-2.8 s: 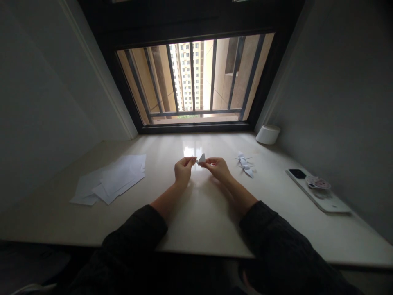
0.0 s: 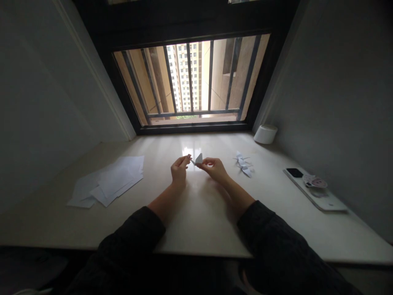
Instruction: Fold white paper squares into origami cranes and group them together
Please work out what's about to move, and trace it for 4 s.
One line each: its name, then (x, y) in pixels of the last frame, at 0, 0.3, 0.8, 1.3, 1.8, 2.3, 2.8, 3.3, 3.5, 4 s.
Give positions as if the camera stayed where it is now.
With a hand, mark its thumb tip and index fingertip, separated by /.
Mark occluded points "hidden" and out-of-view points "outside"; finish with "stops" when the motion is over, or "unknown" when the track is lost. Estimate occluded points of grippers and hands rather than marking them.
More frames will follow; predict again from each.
left hand: (189, 155)/(190, 156) (193, 158)/(193, 156) (197, 161)/(197, 162) (197, 162)/(197, 163) (201, 162)/(202, 159) (199, 161)/(200, 162) (196, 158)/(199, 158) (193, 156)/(196, 158) stops
right hand: (197, 164)/(200, 168) (201, 160)/(201, 164) (206, 154)/(203, 160) (202, 160)/(203, 164) (201, 159)/(201, 161) (202, 158)/(201, 159) (203, 157)/(200, 162) (204, 157)/(201, 161) stops

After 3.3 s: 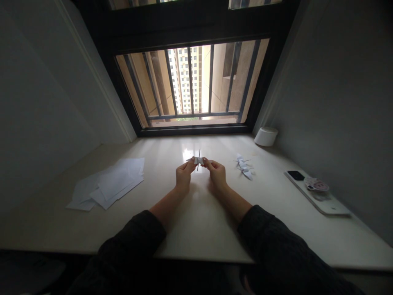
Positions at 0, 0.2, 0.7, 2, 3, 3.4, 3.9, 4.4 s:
white origami crane: (199, 161) (199, 161) (198, 161) (204, 162) (202, 161) (202, 164) stops
left hand: (194, 159)/(197, 161) (193, 158)/(196, 161) (192, 157)/(195, 160) (198, 160)/(200, 164) (200, 166)/(199, 161) (201, 167)/(201, 161) (204, 168)/(204, 163) (204, 168)/(204, 162)
right hand: (205, 159)/(202, 163) (205, 159)/(202, 165) (207, 158)/(201, 163) (210, 155)/(207, 163) (206, 161)/(204, 151) (203, 164)/(200, 158) (206, 162)/(201, 158) (208, 163)/(209, 168)

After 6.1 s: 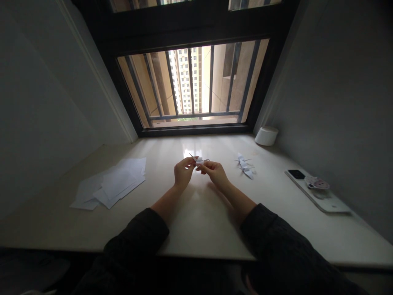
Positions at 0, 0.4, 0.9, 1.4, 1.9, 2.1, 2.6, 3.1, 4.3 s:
white origami crane: (200, 161) (199, 161) (199, 162) (198, 162) (193, 158) (196, 160) (198, 161) (206, 158) (235, 151)
right hand: (198, 165)/(197, 166) (196, 168)/(196, 172) (196, 170)/(194, 166) (195, 171)/(194, 170) (201, 166)/(198, 163) (208, 159)/(207, 156) (207, 159)/(207, 161) (216, 153)/(215, 155) (246, 147)/(247, 148)

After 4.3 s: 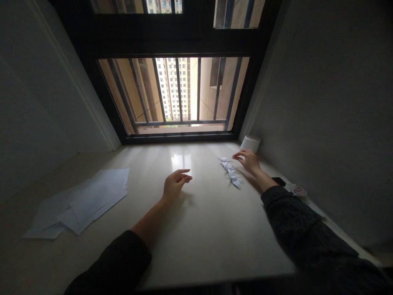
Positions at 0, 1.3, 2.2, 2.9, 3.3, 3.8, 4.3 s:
white paper square: hidden (107, 194) (177, 176) (185, 172) (185, 173) (184, 174) (184, 177)
left hand: (192, 177)/(190, 170) (122, 193)/(103, 183) (179, 172)/(175, 168) (184, 174)/(181, 169) (183, 174)/(182, 179) (182, 173)/(180, 167) (184, 174)/(182, 168)
right hand: (233, 156)/(234, 157) (187, 186)/(184, 182) (179, 188)/(183, 183) (189, 175)/(191, 171) (189, 176)/(191, 165) (189, 176)/(190, 167) (188, 176)/(188, 169)

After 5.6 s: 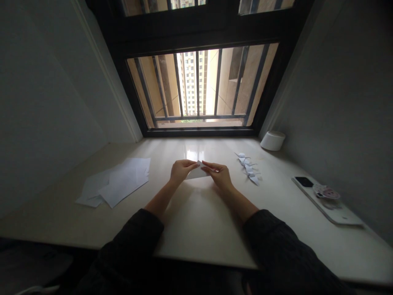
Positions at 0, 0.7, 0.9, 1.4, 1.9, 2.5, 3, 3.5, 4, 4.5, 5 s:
white paper square: (198, 171) (207, 166) (207, 165) (204, 165) (201, 164) (201, 164) (207, 158) (207, 161) (207, 161) (209, 161) (204, 159)
left hand: (199, 165)/(198, 163) (201, 162)/(200, 163) (201, 163)/(200, 164) (196, 162)/(195, 168) (194, 161)/(193, 167) (194, 158)/(194, 161) (205, 167)/(205, 168) (207, 170)/(206, 170) (207, 170)/(205, 172) (208, 170)/(206, 172) (203, 167)/(202, 170)
right hand: (203, 168)/(203, 162) (202, 165)/(202, 167) (204, 164)/(202, 167) (201, 167)/(201, 169) (204, 167)/(205, 172) (203, 167)/(204, 172) (208, 163)/(208, 168) (217, 157)/(217, 160) (223, 154)/(220, 162) (227, 154)/(221, 155) (239, 151)/(230, 152)

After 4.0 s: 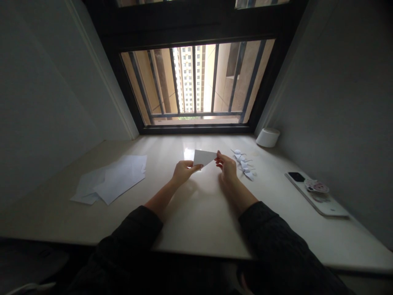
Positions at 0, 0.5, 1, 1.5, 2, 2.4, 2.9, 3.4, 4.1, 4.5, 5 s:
white paper square: (203, 157) (204, 157) (200, 156) (199, 161) (202, 154) (202, 155) (197, 158) (199, 156) (196, 158) stops
left hand: (202, 166)/(201, 168) (203, 166)/(202, 168) (198, 164)/(198, 167) (193, 163)/(192, 164) (198, 161)/(198, 161) (198, 161)/(198, 161) (181, 151)/(181, 150) (185, 152)/(187, 153) (181, 150)/(187, 156) (177, 150)/(181, 147) (191, 157)/(192, 153)
right hand: (218, 151)/(216, 158) (222, 151)/(217, 152) (233, 148)/(225, 148) (200, 168)/(202, 166) (201, 162)/(201, 166) (198, 165)/(199, 169) (194, 170)/(196, 173) (197, 167)/(198, 170) (196, 168)/(199, 173) stops

